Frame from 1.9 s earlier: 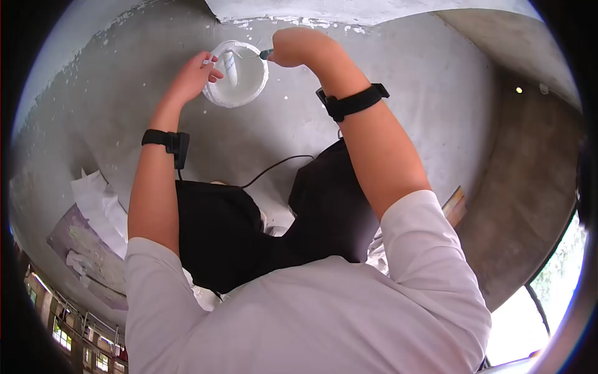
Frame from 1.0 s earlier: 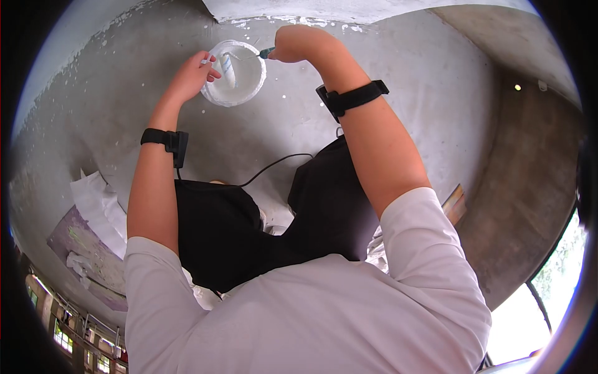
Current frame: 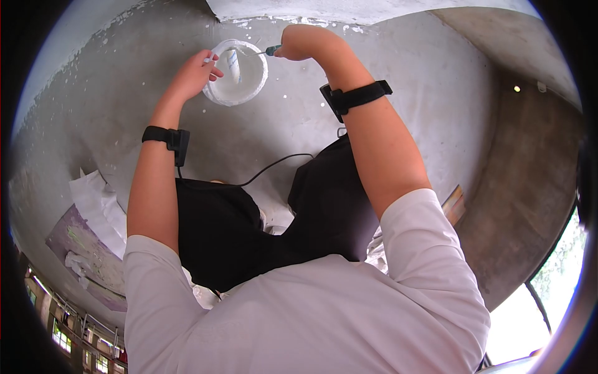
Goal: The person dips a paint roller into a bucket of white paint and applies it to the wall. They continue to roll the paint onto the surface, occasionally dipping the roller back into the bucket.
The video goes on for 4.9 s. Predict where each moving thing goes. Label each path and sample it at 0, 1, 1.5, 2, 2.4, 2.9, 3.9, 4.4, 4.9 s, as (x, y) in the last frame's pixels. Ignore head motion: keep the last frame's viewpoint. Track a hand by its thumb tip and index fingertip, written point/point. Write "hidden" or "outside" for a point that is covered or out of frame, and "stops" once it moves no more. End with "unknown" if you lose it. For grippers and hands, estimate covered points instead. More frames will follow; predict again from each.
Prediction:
paint roller with teal handle: (251, 51) (256, 52) (293, 33) outside hidden hidden hidden hidden hidden
left hand: (211, 62)/(217, 61) (211, 63)/(216, 61) (204, 64)/(209, 61) (202, 64)/(207, 51) (211, 58)/(216, 47) stops
right hand: (282, 52)/(290, 51) (284, 50)/(298, 46) (346, 38)/(364, 35) (547, 73)/(543, 56) unknown

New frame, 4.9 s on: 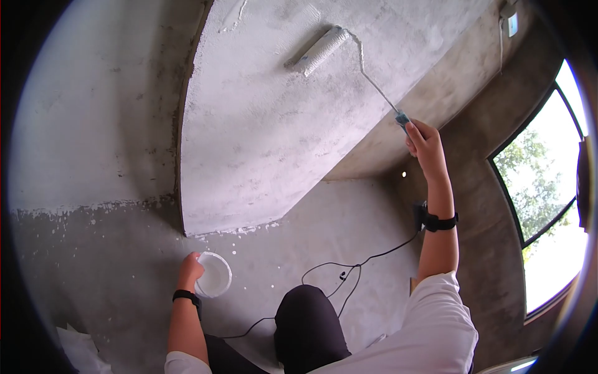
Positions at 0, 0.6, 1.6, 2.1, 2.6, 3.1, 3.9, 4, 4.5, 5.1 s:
paint roller with teal handle: (363, 73) (378, 94) (320, 29) (303, 29) (347, 59) (372, 87) (361, 72) (348, 54) (331, 41) (342, 56)
right hand: (406, 123)/(398, 126) (411, 140)/(405, 140) (381, 92)/(371, 96) (371, 83)/(368, 88) (401, 113)/(397, 115) (411, 135)/(408, 136) (402, 128)/(393, 131) (393, 114)/(383, 118) (358, 80)/(346, 95) (381, 115)/(373, 124)

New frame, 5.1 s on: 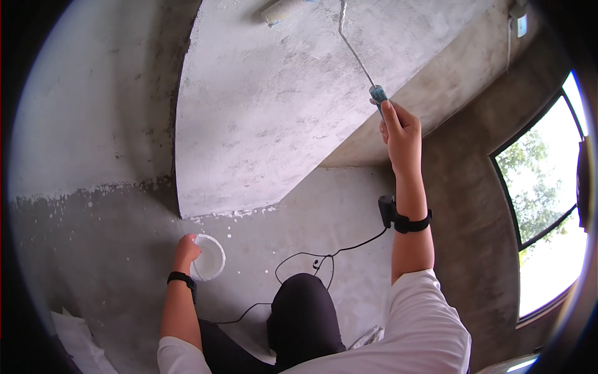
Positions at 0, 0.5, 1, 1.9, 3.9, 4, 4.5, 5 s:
paint roller with teal handle: (343, 36) (350, 49) (345, 18) (359, 22) (343, 40) (342, 43) (321, 13) (326, 1)
right hand: (383, 102)/(374, 111) (381, 113)/(372, 116) (375, 72)/(359, 76) (389, 80)/(372, 84) (365, 106)/(350, 108) (366, 110)/(349, 114) (357, 79)/(342, 84) (388, 59)/(387, 62)

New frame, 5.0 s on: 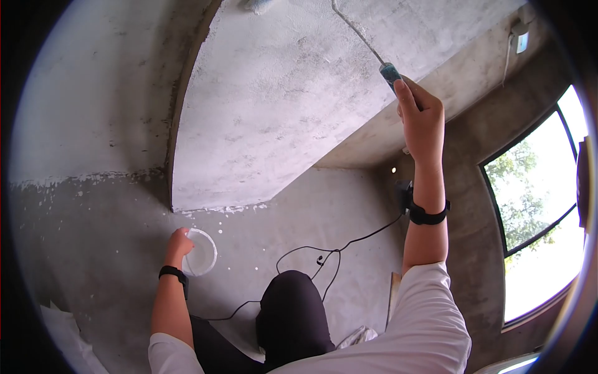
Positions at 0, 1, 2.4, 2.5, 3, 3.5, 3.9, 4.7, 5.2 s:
paint roller with teal handle: (341, 16) (349, 19) (334, 5) (333, 8) (348, 43) (303, 15) (301, 56) (364, 23) (336, 78)
right hand: (395, 83)/(392, 82) (391, 74)/(381, 78) (381, 72)/(369, 82) (378, 76)/(369, 89) (384, 112)/(372, 122) (327, 95)/(303, 106) (319, 130)/(303, 141) (364, 89)/(339, 95) (339, 143)/(321, 147)

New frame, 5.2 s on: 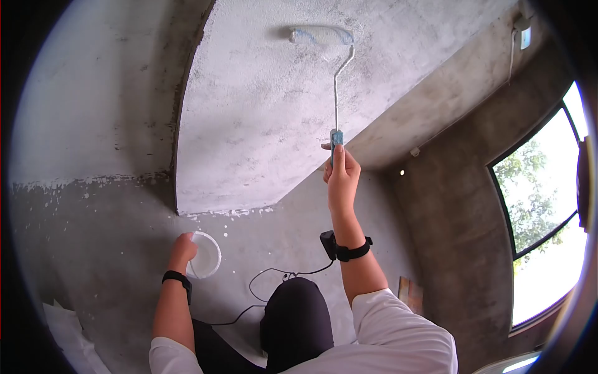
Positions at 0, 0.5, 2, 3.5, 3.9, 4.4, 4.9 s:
paint roller with teal handle: (335, 79) (347, 28) (374, 70) (337, 102) (369, 91) (373, 95) (351, 132)
right hand: (339, 145)/(321, 149) (358, 104)/(332, 111) (364, 131)/(341, 134) (335, 157)/(318, 164) (359, 149)/(340, 158) (366, 147)/(346, 151) (351, 176)/(338, 184)

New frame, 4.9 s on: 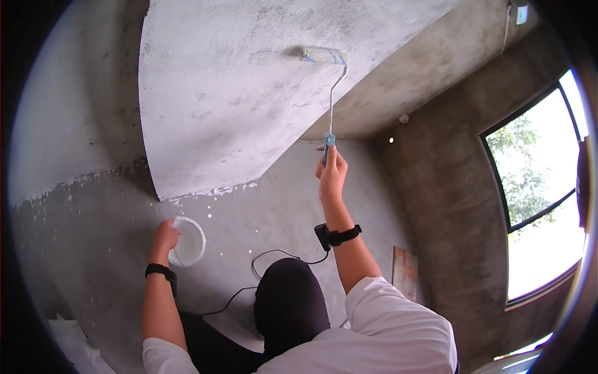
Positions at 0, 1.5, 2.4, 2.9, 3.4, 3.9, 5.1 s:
paint roller with teal handle: (332, 93) (366, 56) (358, 54) (356, 60) (336, 27) (365, 46) (299, 65)
right hand: (335, 143)/(321, 153) (376, 110)/(364, 120) (359, 112)/(343, 127) (353, 117)/(336, 132) (341, 98)/(321, 115) (353, 106)/(332, 120) (299, 130)/(289, 145)

